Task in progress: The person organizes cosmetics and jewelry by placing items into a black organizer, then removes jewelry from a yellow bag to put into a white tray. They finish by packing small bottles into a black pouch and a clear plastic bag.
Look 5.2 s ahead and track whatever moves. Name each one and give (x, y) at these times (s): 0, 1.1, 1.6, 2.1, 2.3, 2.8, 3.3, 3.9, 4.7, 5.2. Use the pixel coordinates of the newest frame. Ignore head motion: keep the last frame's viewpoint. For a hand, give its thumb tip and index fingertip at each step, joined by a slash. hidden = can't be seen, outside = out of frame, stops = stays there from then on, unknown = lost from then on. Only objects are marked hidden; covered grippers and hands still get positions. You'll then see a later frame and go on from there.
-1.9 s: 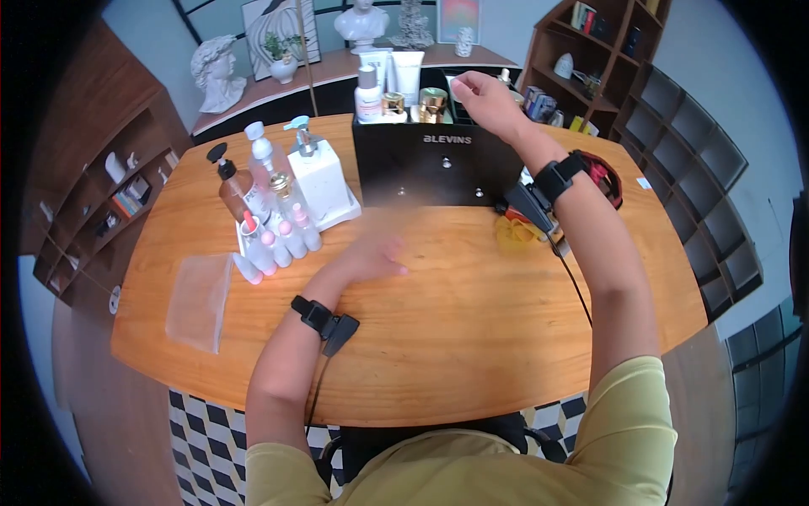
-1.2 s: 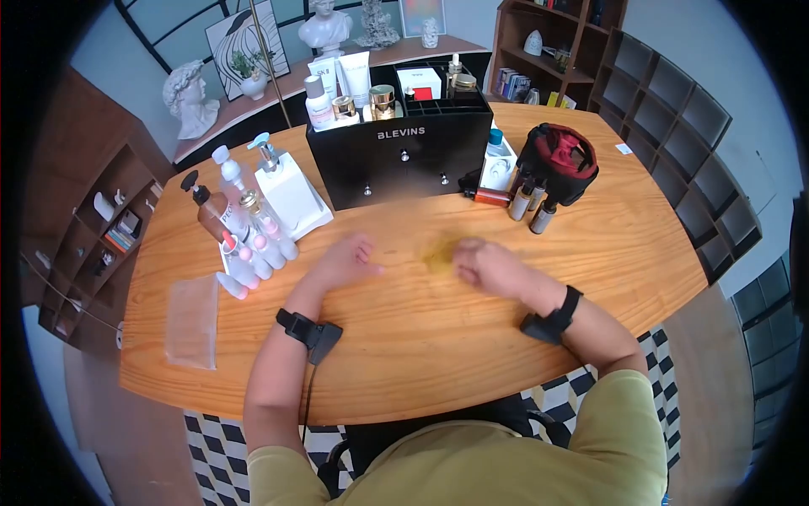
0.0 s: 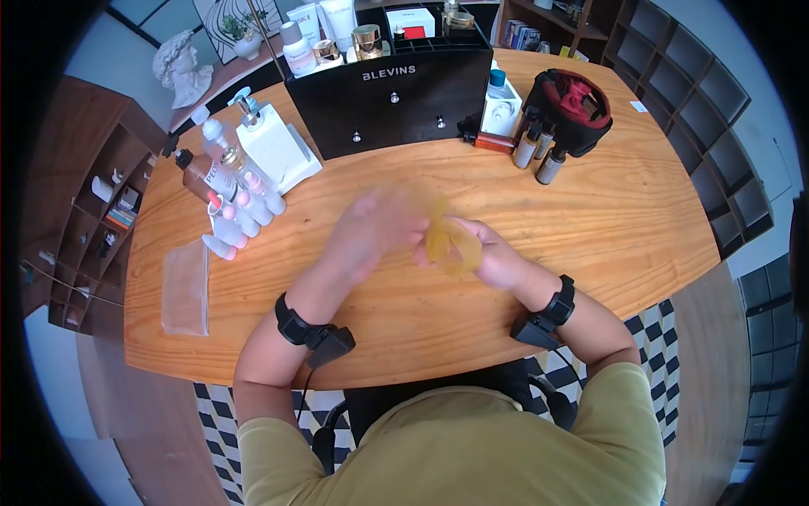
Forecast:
sheer yellow ribbon: (450, 240) (437, 213) (433, 235) (437, 230) (441, 245) (442, 233) (447, 239) (459, 185) (430, 236) (439, 195)
left hand: (404, 201)/(413, 199) (420, 235)/(418, 222) (433, 244)/(436, 230) (404, 204)/(398, 204) (419, 223)/(414, 219) (437, 238)/(435, 210) (436, 243)/(428, 242) (405, 196)/(411, 216) (426, 240)/(421, 235) (343, 204)/(337, 223)
right hand: (445, 248)/(419, 234) (443, 227)/(432, 237) (442, 229)/(430, 238) (458, 208)/(433, 243) (451, 211)/(429, 236) (450, 222)/(450, 230) (468, 203)/(470, 219) (497, 166)/(504, 183) (437, 253)/(454, 221) (518, 158)/(516, 195)

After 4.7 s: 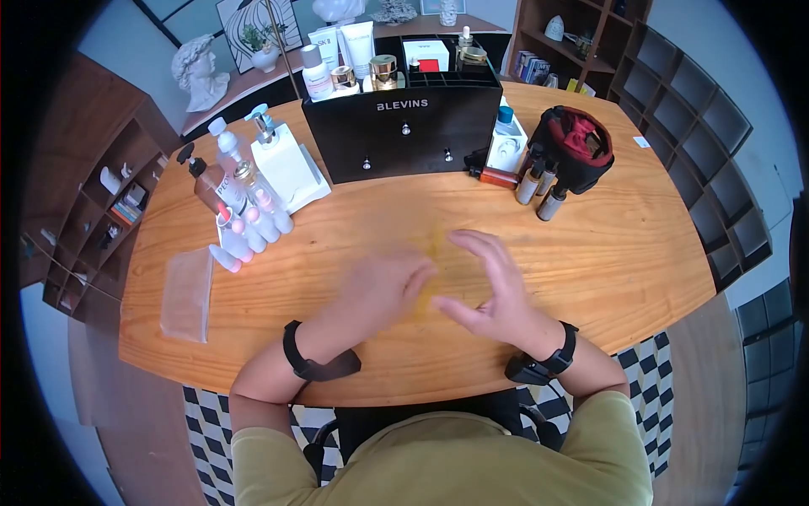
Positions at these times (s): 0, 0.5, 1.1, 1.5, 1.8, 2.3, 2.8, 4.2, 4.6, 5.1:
sheer yellow ribbon: (432, 268) (444, 230) (451, 278) (446, 250) (444, 275) (437, 266) (425, 256) (485, 234) (483, 200) (496, 208)
left hand: (428, 271)/(423, 266) (352, 232)/(344, 249) (441, 282)/(442, 249) (428, 259)/(421, 272) (440, 278)/(432, 282) (406, 290)/(394, 300) (366, 257)/(357, 286) (488, 249)/(477, 250) (427, 188)/(423, 215) (446, 213)/(438, 226)
right hand: (438, 285)/(456, 256) (520, 197)/(516, 232) (466, 264)/(476, 288) (468, 238)/(478, 234) (440, 283)/(454, 295) (471, 236)/(500, 259) (481, 234)/(503, 252) (507, 212)/(492, 207) (544, 195)/(527, 194) (555, 193)/(557, 183)

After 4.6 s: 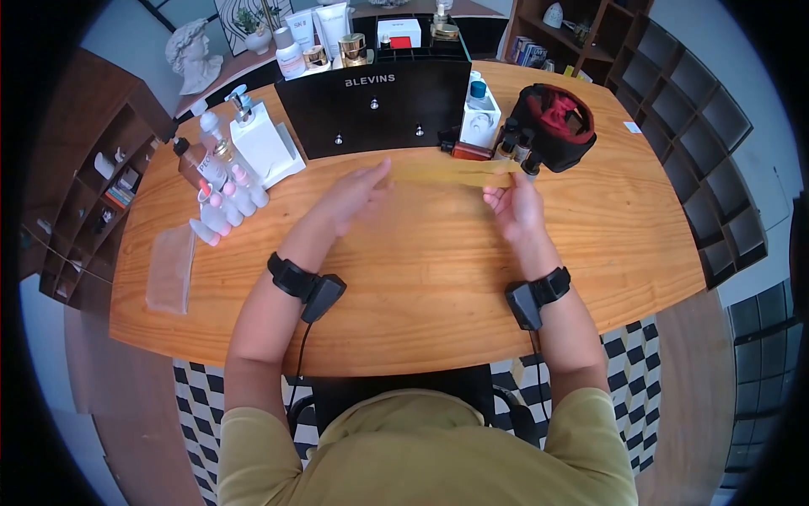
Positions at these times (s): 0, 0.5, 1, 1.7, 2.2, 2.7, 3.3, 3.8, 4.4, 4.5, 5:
sheer yellow ribbon: (449, 172) (464, 181) (453, 220) stops
amber bottle with dark cap: (468, 151) (468, 151) (468, 152) (445, 162) (440, 125) (453, 168) stops
red fabric bow: (561, 113) (561, 113) (561, 113) (561, 113) (558, 107) (559, 107) (582, 99) (360, 137) (328, 165) stops
dark red headband: (583, 123) (583, 123) (583, 123) (583, 123) (583, 123) (583, 123) (583, 123) (583, 123) (583, 123) (583, 123) (572, 109)
small black drawer: (339, 139) (339, 139) (339, 139) (339, 139) (339, 139) (338, 133) (336, 153) (333, 193) stops
left hand: (388, 159)/(384, 186) (411, 185)/(404, 198) (440, 182)/(435, 164) (432, 164)/(418, 150) (437, 165)/(424, 152) (370, 142)/(351, 141) (339, 169)/(332, 181) (337, 204)/(328, 219) stops
right hand: (514, 168)/(496, 167) (524, 166)/(527, 157) (468, 202)/(470, 183) (488, 171)/(495, 180) (541, 113)/(561, 100) (554, 110)/(565, 110) (593, 98)/(590, 102) (365, 123)/(367, 122) (472, 88)/(484, 95) (554, 112)/(559, 109) (545, 118)/(561, 135)

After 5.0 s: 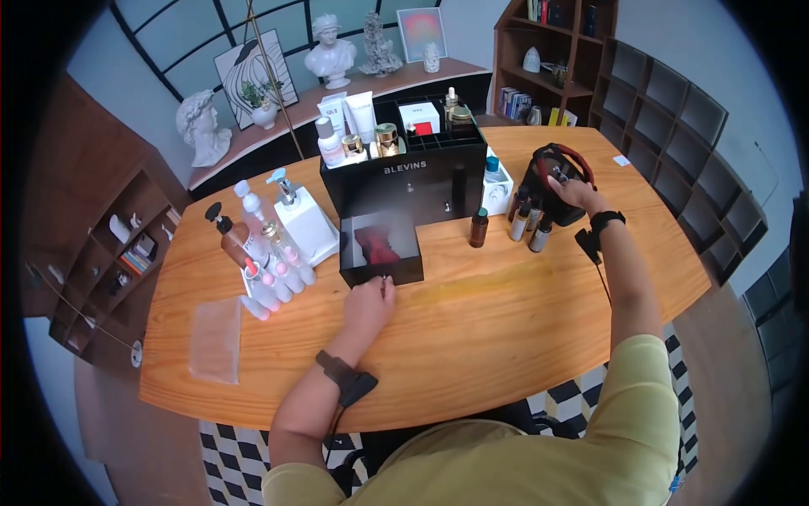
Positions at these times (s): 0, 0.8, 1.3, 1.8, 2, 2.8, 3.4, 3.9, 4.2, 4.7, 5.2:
amber bottle with dark cap: (479, 228) (479, 228) (479, 228) (479, 228) (479, 228) (479, 228) (479, 228) (479, 228) (479, 228) (479, 228) (489, 256)
dark red headband: (569, 166) (597, 203) (572, 227) (578, 227) (576, 226) (465, 208) (453, 213) stops
small black drawer: (383, 267) (375, 215) stops
small black drawer: (446, 207) (446, 207) (444, 205) (459, 229) (460, 239) (459, 247) stops
left hand: (391, 279)/(383, 294) (390, 221)/(376, 232) (463, 208)/(449, 220) (471, 242)/(452, 254) (471, 253)/(453, 268) stops
right hand: (548, 179)/(563, 190) (551, 218)/(555, 229) (527, 250)/(538, 257) (534, 245)/(541, 252) (531, 248)/(537, 246) (492, 232)/(482, 220) (475, 227)/(465, 213) (476, 214)/(471, 210) (477, 222)/(475, 222) (433, 243)/(435, 236) (479, 246)/(490, 222)

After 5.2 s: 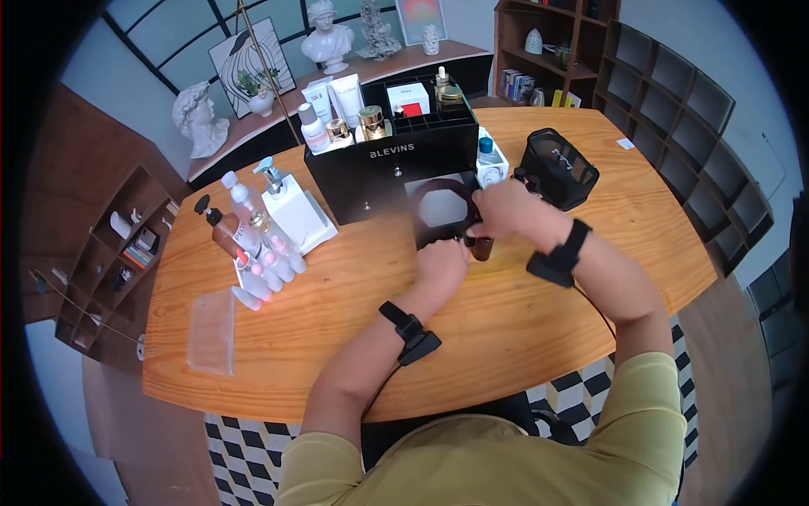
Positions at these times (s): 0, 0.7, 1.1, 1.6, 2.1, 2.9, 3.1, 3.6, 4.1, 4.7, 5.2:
sheer yellow ribbon: (496, 266) (496, 266) (496, 266) (496, 266) (483, 287) (461, 286) (449, 294) stops
amber bottle with dark cap: (482, 243) (513, 238) (512, 237) (517, 229) (516, 231) (507, 239) stops
dark red headband: (442, 202) (445, 184) hidden hidden hidden hidden hidden hidden hidden hidden hidden
small black drawer: (449, 231) (452, 208) (441, 186) stops
tiny dark dropper bottle: (398, 113) (398, 113) (398, 113) (398, 113) (398, 113) (398, 113) (398, 113) (400, 111) (409, 107) (455, 242) (456, 247)
left hand: (463, 243)/(451, 258) (462, 220)/(445, 222) (452, 194)/(435, 198) (475, 262)/(463, 250) (430, 306)/(425, 298) (424, 290)/(405, 281) (423, 208)/(415, 204) (396, 102)/(395, 96) (402, 96)/(401, 93) (451, 231)/(448, 225) (427, 83)/(406, 86)
right hand: (470, 232)/(483, 206) (505, 241)/(517, 224) (506, 252)/(517, 238) (507, 241)/(521, 227) (507, 246)/(519, 228) (500, 258)/(511, 248) stops

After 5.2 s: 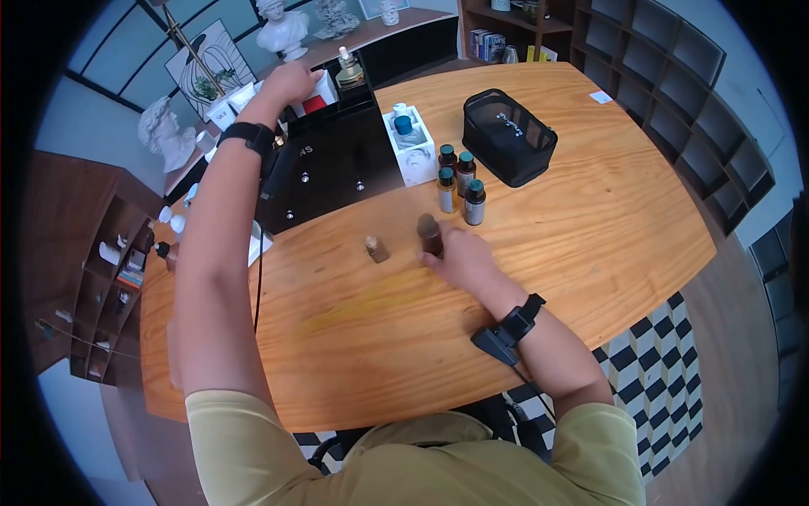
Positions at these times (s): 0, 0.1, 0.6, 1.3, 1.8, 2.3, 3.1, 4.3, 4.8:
tiny dark dropper bottle: (375, 249) (375, 249) (375, 249) (375, 249) (375, 249) (375, 249) (375, 249) (330, 69) (305, 98)
left hand: (325, 71)/(308, 78) (330, 70)/(308, 79) (330, 73)/(307, 80) (329, 76)/(335, 73) (334, 67)/(332, 63) (376, 62)/(345, 89) (374, 186)/(358, 180) (323, 62)/(322, 55) (297, 86)/(295, 81)

